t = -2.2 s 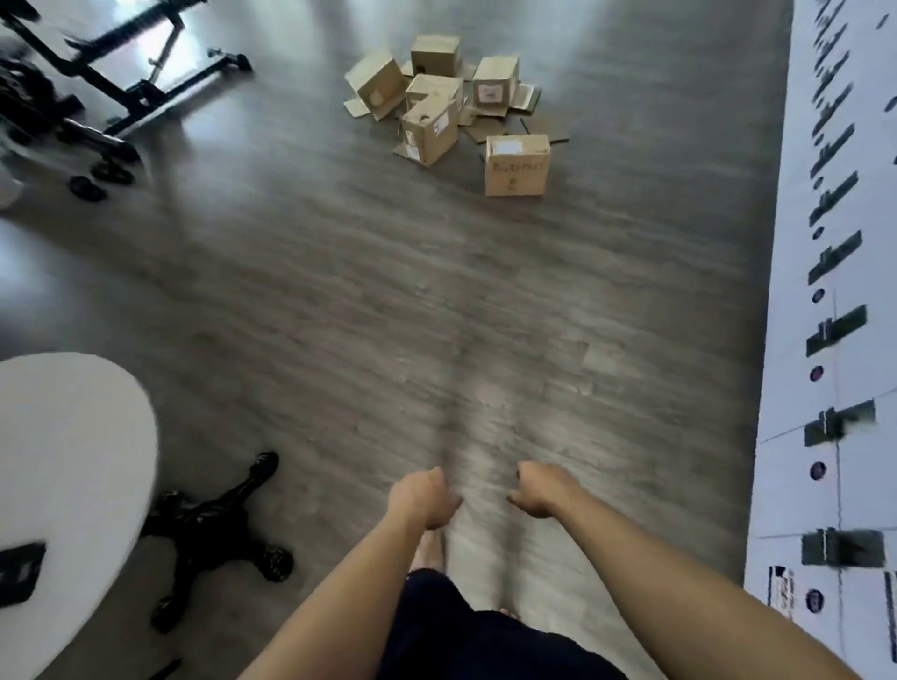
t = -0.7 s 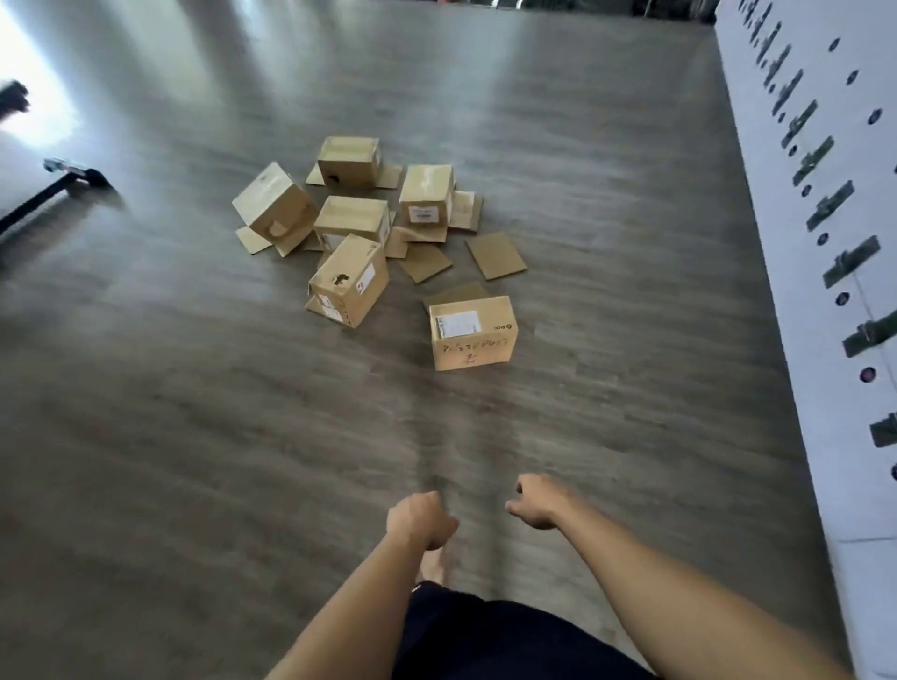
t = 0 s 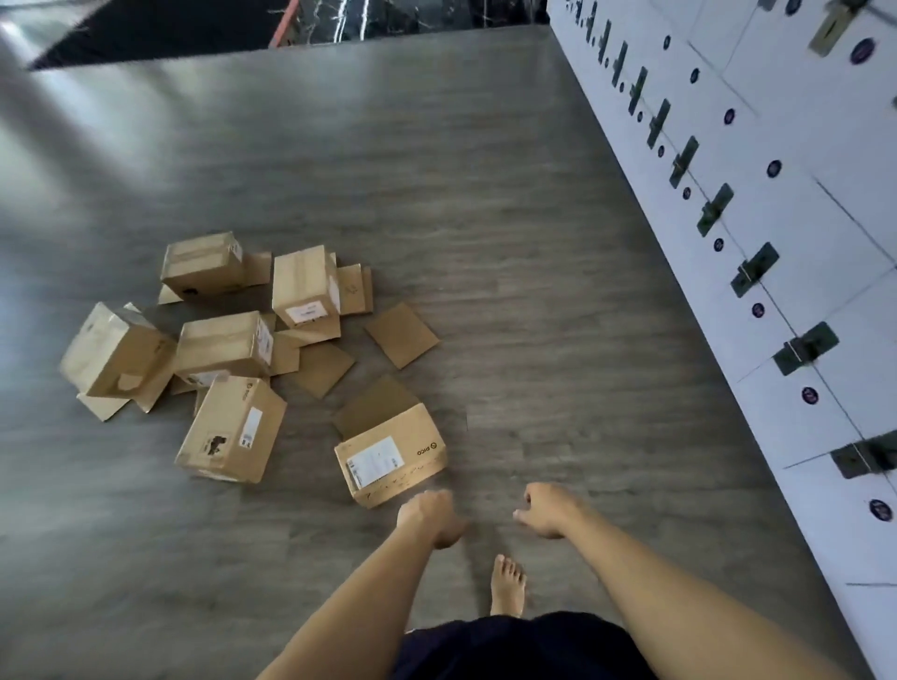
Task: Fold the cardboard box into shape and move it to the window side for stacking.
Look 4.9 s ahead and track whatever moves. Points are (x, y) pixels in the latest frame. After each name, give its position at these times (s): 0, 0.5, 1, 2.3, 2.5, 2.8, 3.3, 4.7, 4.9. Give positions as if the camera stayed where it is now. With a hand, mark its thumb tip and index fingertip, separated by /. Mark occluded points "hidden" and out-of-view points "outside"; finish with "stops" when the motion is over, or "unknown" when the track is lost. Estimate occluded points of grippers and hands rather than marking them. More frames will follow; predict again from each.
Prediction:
left hand: (459, 519)/(443, 515) (485, 345)/(467, 354) (493, 212)/(481, 221) (420, 71)/(412, 82) (399, 65)/(391, 76) (361, 45)/(357, 58) (299, 48)/(296, 61) (135, 76)/(140, 91) (130, 92)/(138, 106)
right hand: (513, 513)/(528, 502) (513, 333)/(527, 335) (518, 218)/(522, 222) (437, 65)/(442, 71) (420, 54)/(425, 60) (379, 39)/(383, 45) (307, 35)/(311, 40) (131, 68)/(131, 77) (115, 82)/(117, 92)

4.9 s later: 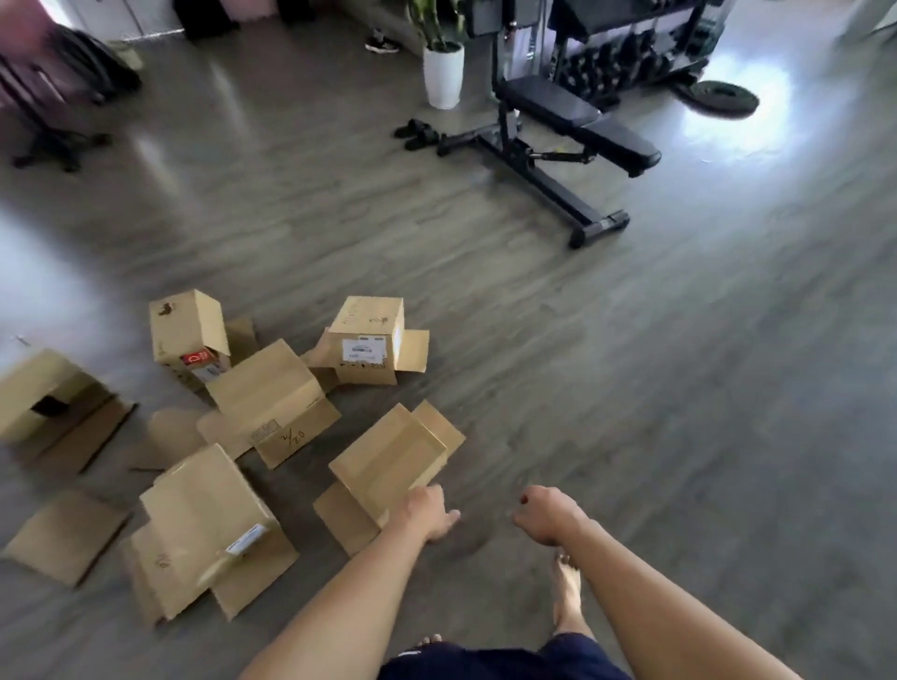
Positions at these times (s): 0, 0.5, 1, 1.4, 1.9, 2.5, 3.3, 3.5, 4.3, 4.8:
brown PICO cardboard box: (390, 465) (390, 465) (390, 465) (390, 465) (391, 462) (388, 453) (381, 447) (384, 450) (370, 434) (380, 440)
left hand: (453, 504)/(431, 496) (430, 467)/(416, 480) (392, 442)/(376, 450) (376, 466)/(347, 473) (367, 462)/(346, 481) (371, 459)/(350, 468) (374, 489)/(356, 486) (381, 485)/(355, 482) (349, 455)/(329, 463) (366, 486)/(352, 488)
right hand: (512, 505)/(521, 502) (492, 414)/(491, 408) (443, 407)/(447, 400) (418, 431)/(423, 413) (400, 431)/(413, 417) (405, 426)/(412, 413) (416, 447)/(415, 418) (415, 445)/(410, 426) (403, 416)/(402, 400) (419, 436)/(421, 421)

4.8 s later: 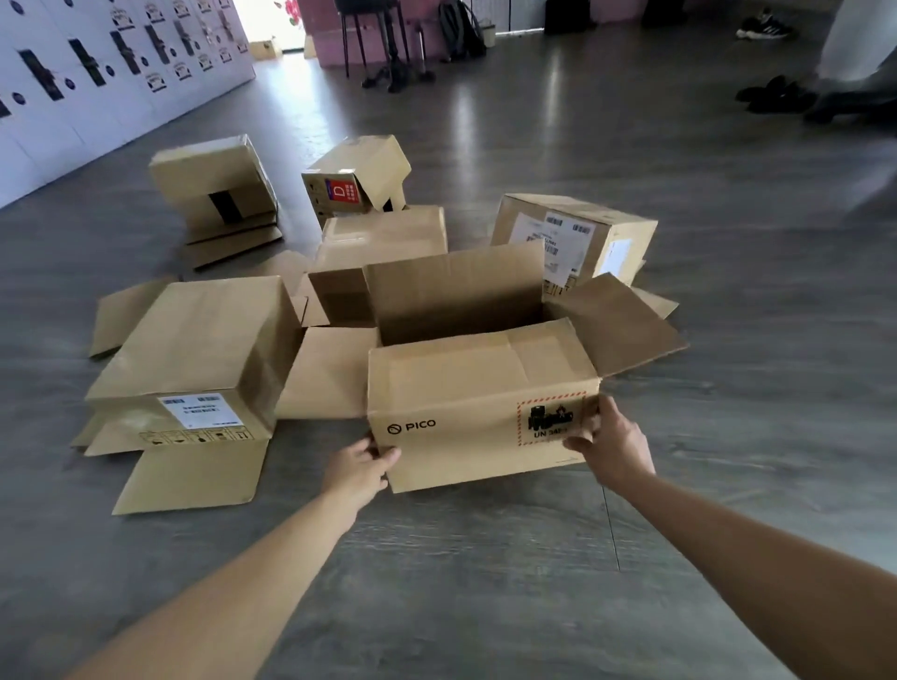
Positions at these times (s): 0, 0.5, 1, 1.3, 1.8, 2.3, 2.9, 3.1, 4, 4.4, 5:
brown PICO cardboard box: (481, 397) (481, 400) (478, 400) (478, 400) (485, 407) (481, 418) (478, 415) (478, 412) (478, 405) (478, 399) (488, 403)
left hand: (400, 459)/(382, 447) (406, 467)/(393, 476) (461, 419)/(445, 403) (422, 421)/(368, 383) (377, 331)/(385, 360) (482, 476)/(449, 414) (472, 415)/(438, 382) (476, 380)/(435, 336) (456, 352)/(416, 315) (384, 384)/(334, 351) (413, 359)/(367, 330)
right hand: (564, 439)/(586, 413) (564, 442)/(575, 438) (566, 423)/(570, 419) (553, 413)/(579, 365) (581, 338)/(587, 341) (527, 481)/(535, 413) (512, 471)/(519, 413) (506, 467)/(512, 414) (506, 467)/(509, 415) (512, 459)/(514, 412) (519, 449)/(530, 401)

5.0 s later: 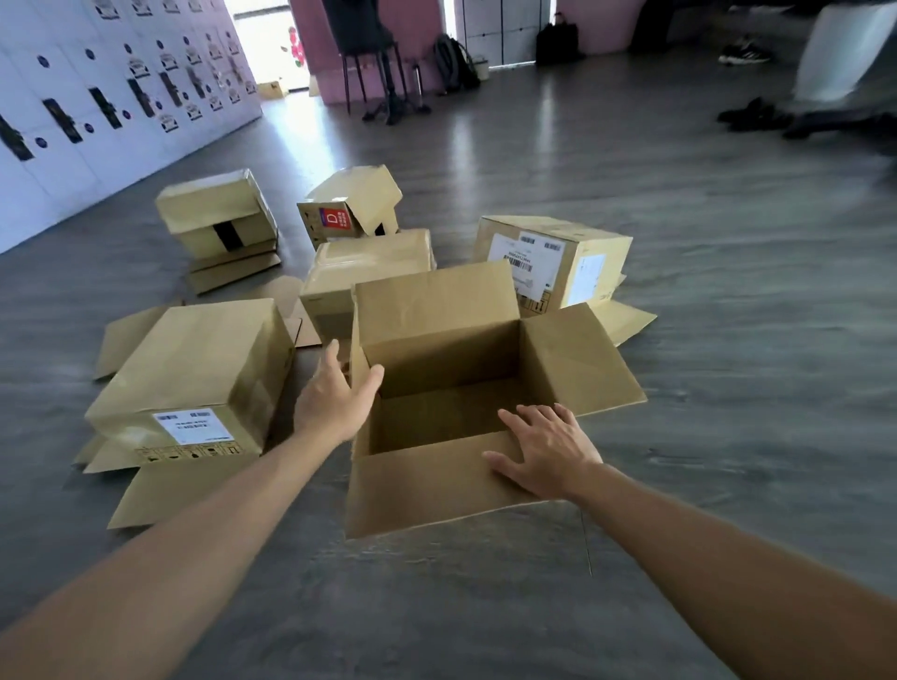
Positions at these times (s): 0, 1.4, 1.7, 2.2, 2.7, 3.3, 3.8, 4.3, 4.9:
brown PICO cardboard box: (455, 409) (468, 404) (465, 406) (460, 406) (453, 402) (443, 396) (449, 398) (454, 412) (463, 463)
left hand: (384, 369)/(343, 343) (439, 447)/(403, 397) (445, 446)/(413, 398) (442, 447)/(409, 400) (425, 436)/(407, 402) (438, 350)/(424, 380) (407, 388)/(377, 359) (410, 408)/(382, 379) (415, 462)/(381, 423)
right hand: (485, 452)/(500, 408) (532, 404)/(560, 362) (572, 401)/(620, 366) (574, 341)/(616, 316) (448, 502)/(469, 407) (469, 437)/(458, 362) (480, 372)/(526, 331) (494, 386)/(536, 351) (511, 438)/(556, 393)

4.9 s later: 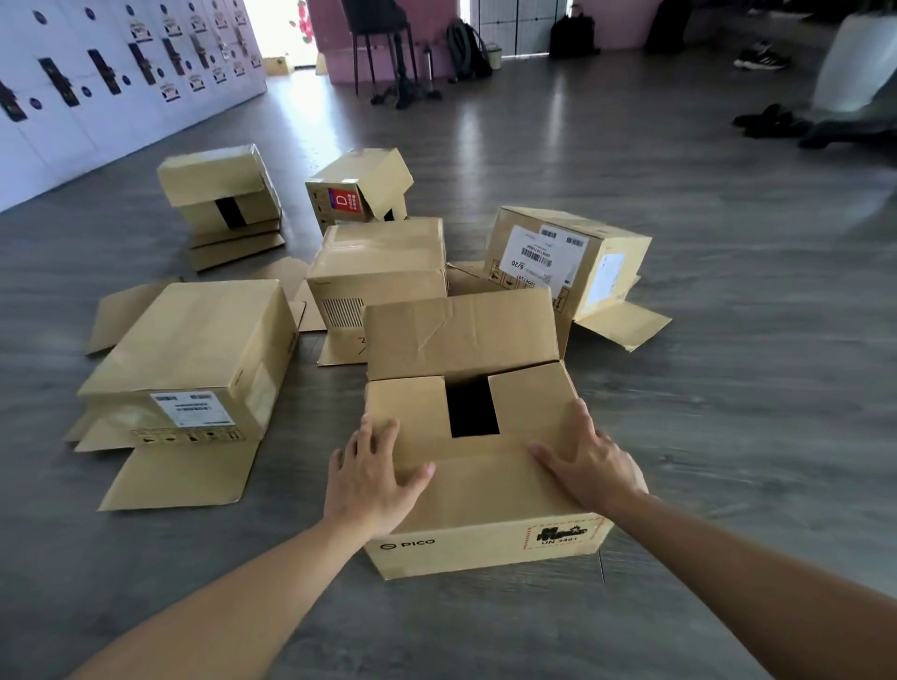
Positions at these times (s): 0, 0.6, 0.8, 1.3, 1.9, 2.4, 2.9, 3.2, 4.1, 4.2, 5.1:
brown PICO cardboard box: (481, 463) (476, 461) (477, 461) (487, 467) (482, 465) (480, 462) (481, 465) (493, 469) outside outside hidden
left hand: (431, 459)/(393, 416) (427, 362)/(366, 339) (415, 345)/(347, 322) (437, 440)/(406, 397) (463, 456)/(434, 408) (399, 420)/(349, 422) (398, 420)/(372, 451) (412, 423)/(391, 449) outside outside unknown
right hand: (532, 439)/(578, 394) (533, 442)/(582, 396) (531, 443)/(580, 395) (531, 439)/(593, 375) (526, 439)/(546, 396) (552, 405)/(591, 392) (552, 404)/(575, 429) (566, 411)/(587, 437) outside outside unknown

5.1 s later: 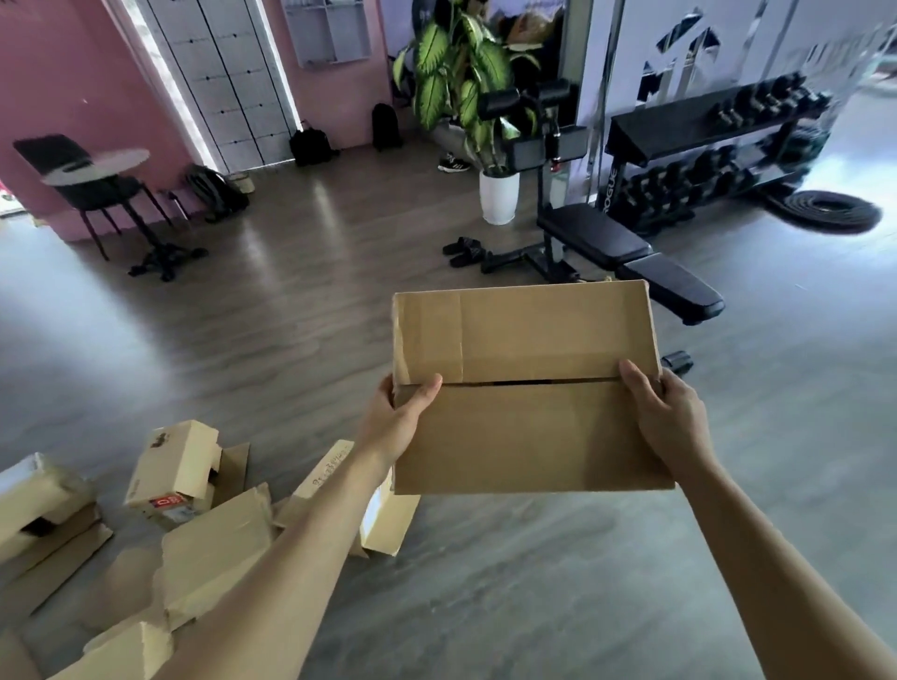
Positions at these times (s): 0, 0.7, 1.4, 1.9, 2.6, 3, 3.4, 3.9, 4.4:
brown PICO cardboard box: (527, 387) (448, 238) (361, 184) (315, 161) (196, 154) (134, 147) (85, 143) outside outside
left hand: (441, 369)/(420, 368) (388, 226)/(381, 237) (315, 183)/(306, 193) (281, 156)/(271, 173) (163, 149)/(154, 167) (96, 142)/(88, 159) (47, 137)/(36, 155) outside outside
right hand: (627, 356)/(621, 382) (511, 211)/(513, 231) (392, 153)/(398, 167) (337, 139)/(347, 149) (205, 131)/(214, 142) (148, 126)/(158, 135) (96, 124)/(106, 133) outside/(5, 142) outside

